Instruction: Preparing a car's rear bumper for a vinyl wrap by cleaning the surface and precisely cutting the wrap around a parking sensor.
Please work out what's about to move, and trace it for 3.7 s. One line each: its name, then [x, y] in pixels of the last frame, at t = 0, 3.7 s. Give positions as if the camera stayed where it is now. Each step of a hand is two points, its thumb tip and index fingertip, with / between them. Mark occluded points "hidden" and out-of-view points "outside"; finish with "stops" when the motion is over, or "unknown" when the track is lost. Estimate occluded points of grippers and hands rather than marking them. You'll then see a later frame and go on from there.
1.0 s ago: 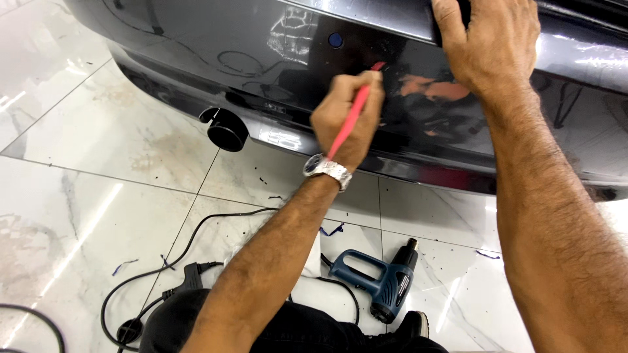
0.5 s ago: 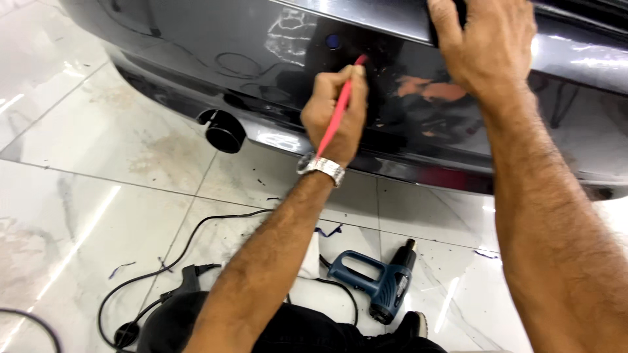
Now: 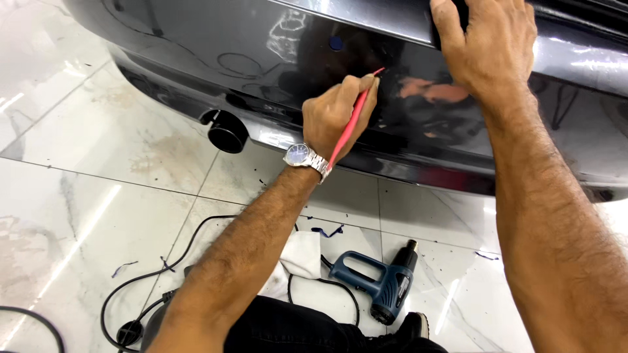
red plastic scraper tool: [353, 118] [340, 115]
left hand: [370, 77]/[364, 87] [357, 79]/[353, 88]

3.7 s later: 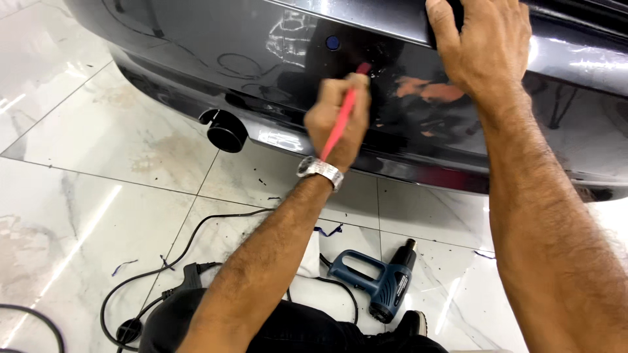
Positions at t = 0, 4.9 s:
red plastic scraper tool: [343, 114] [330, 118]

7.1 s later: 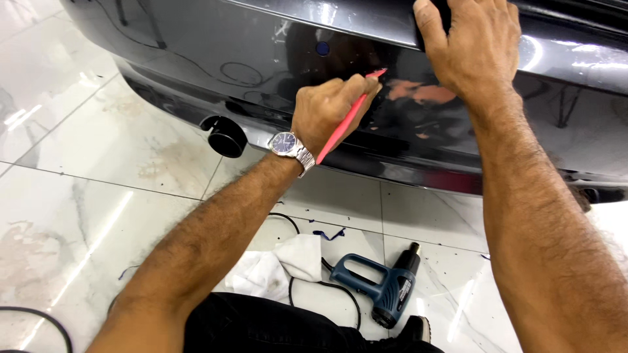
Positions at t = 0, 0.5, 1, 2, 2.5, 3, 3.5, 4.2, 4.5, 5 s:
red plastic scraper tool: [347, 119] [344, 125] [320, 139] [324, 253] [338, 279] [331, 264] [333, 276] [322, 262] [318, 248] [281, 230]
spray bottle with red trigger: hidden hidden hidden outside outside outside outside outside outside [527, 345]
left hand: [374, 82]/[367, 83] [373, 98]/[364, 101] [357, 106]/[350, 103] [349, 261]/[345, 265] [363, 300]/[356, 295] [358, 269]/[352, 275] [369, 287]/[362, 285] [349, 262]/[350, 266] [346, 262]/[343, 266] [293, 252]/[280, 248]

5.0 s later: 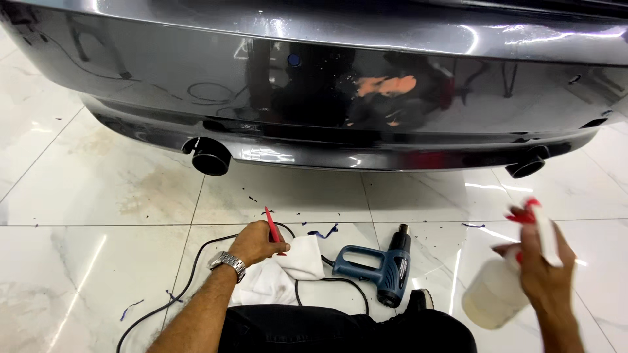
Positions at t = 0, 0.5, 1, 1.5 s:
spray bottle with red trigger: [504, 280] [358, 213] [341, 205] [348, 217]
right hand: [521, 226]/[519, 212] [369, 136]/[364, 122] [352, 128]/[349, 121] [361, 146]/[361, 130]

